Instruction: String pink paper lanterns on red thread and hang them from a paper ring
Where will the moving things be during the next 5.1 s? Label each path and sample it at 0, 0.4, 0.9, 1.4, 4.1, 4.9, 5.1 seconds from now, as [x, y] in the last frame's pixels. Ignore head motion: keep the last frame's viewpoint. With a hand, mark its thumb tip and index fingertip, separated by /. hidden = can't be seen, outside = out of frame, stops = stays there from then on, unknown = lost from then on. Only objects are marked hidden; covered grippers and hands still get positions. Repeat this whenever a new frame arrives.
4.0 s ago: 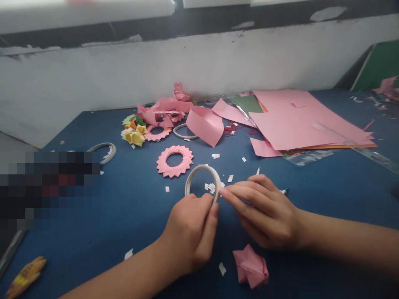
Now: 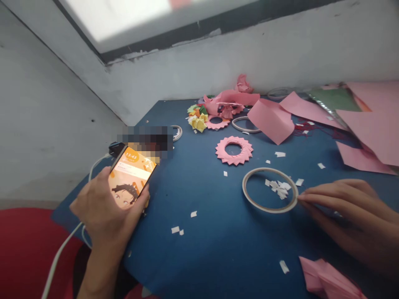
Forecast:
roll of double-sided tape: [270, 190] [268, 190] [267, 188] [270, 189] hidden [252, 168] [252, 168]
smartphone with white cable: hidden [131, 179] [126, 190] stops
right hand: [306, 202]/[300, 201] [305, 200]/[300, 199] [308, 202]/[303, 200] [319, 206]/[312, 201] unknown

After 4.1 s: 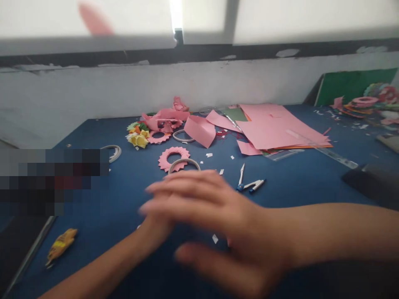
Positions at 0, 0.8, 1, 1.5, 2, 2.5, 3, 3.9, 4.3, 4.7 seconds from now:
small piece of tape: hidden hidden hidden hidden [210, 193] [218, 197] [222, 192] [219, 196] stops

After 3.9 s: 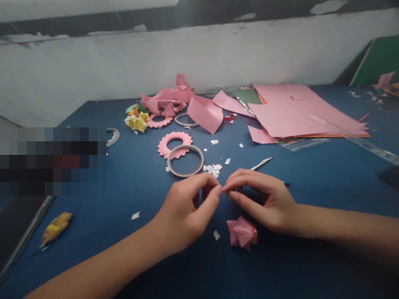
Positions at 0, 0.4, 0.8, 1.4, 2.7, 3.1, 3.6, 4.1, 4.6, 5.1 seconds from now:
left hand: [219, 189]/[220, 199] [227, 185]/[221, 199] [229, 186]/[223, 197] [232, 188]/[223, 198] [219, 202]/[225, 203] [219, 198]/[223, 205] [218, 198]/[226, 204] [211, 192]/[217, 202] [207, 191]/[211, 201] [210, 196]/[212, 207]
right hand: [232, 194]/[224, 194] [229, 193]/[225, 195] [229, 193]/[225, 195] [229, 191]/[226, 195] [231, 196]/[225, 198] [231, 198]/[225, 200] [232, 197]/[225, 199] [231, 195]/[227, 197] [232, 187]/[226, 186] [225, 191]/[228, 190]

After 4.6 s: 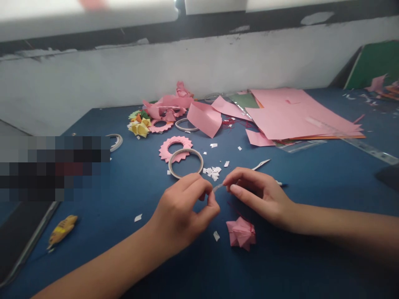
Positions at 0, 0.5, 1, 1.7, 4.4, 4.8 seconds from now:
smartphone with white cable: [22, 236] [22, 236] [22, 236] [22, 236] [14, 222] [12, 224]
small piece of tape: [218, 187] [220, 192] [227, 189] [223, 186] [220, 184] [220, 185]
left hand: [207, 192]/[210, 201] [209, 198]/[212, 207] [206, 194]/[195, 212] [200, 191]/[210, 204] [86, 219]/[13, 195] [84, 217]/[8, 202]

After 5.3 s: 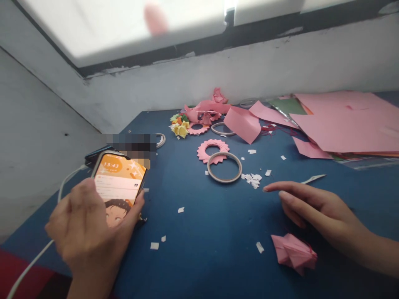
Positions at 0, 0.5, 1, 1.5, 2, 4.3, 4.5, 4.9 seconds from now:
smartphone with white cable: [117, 191] [116, 192] [117, 191] hidden hidden [101, 204] stops
small piece of tape: [264, 190] [264, 191] [264, 191] [265, 191] [264, 190] [261, 197] [262, 198] [262, 203]
right hand: [280, 194]/[263, 190] [279, 192]/[262, 190] [281, 193]/[264, 192] [280, 193]/[264, 193] [275, 196]/[263, 194] [285, 211]/[263, 201] [282, 211]/[263, 203] [288, 220]/[264, 206]

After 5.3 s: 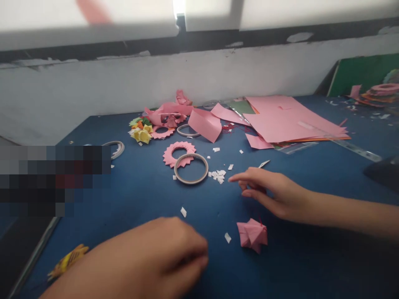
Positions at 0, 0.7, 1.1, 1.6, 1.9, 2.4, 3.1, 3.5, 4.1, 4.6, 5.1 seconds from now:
pink paper lantern with red thread: [252, 235] [252, 235] [252, 235] [266, 248] [244, 221] [221, 189] [208, 199] [238, 227] [229, 226] [228, 226] [221, 218]
small piece of tape: [229, 180] [231, 192] [237, 165] [237, 157] [227, 162] [233, 142] [233, 148] [240, 140] [235, 145] [230, 150] [234, 150]
left hand: [170, 272]/[175, 265] [231, 213]/[229, 234] [285, 228]/[269, 260] [277, 235]/[279, 253] [241, 192]/[244, 207] [224, 168]/[229, 180] [234, 183]/[234, 199] [241, 180]/[241, 215] [246, 188]/[251, 198] [245, 189]/[249, 201] [250, 194]/[254, 208]
right hand: [246, 192]/[231, 187] [250, 206]/[230, 194] [250, 186]/[238, 168] [252, 187]/[239, 159] [245, 202]/[226, 163] [241, 174]/[234, 143] [241, 183]/[236, 148] [243, 180]/[241, 141] [242, 176]/[234, 148] [242, 182]/[229, 151] [246, 179]/[234, 153]

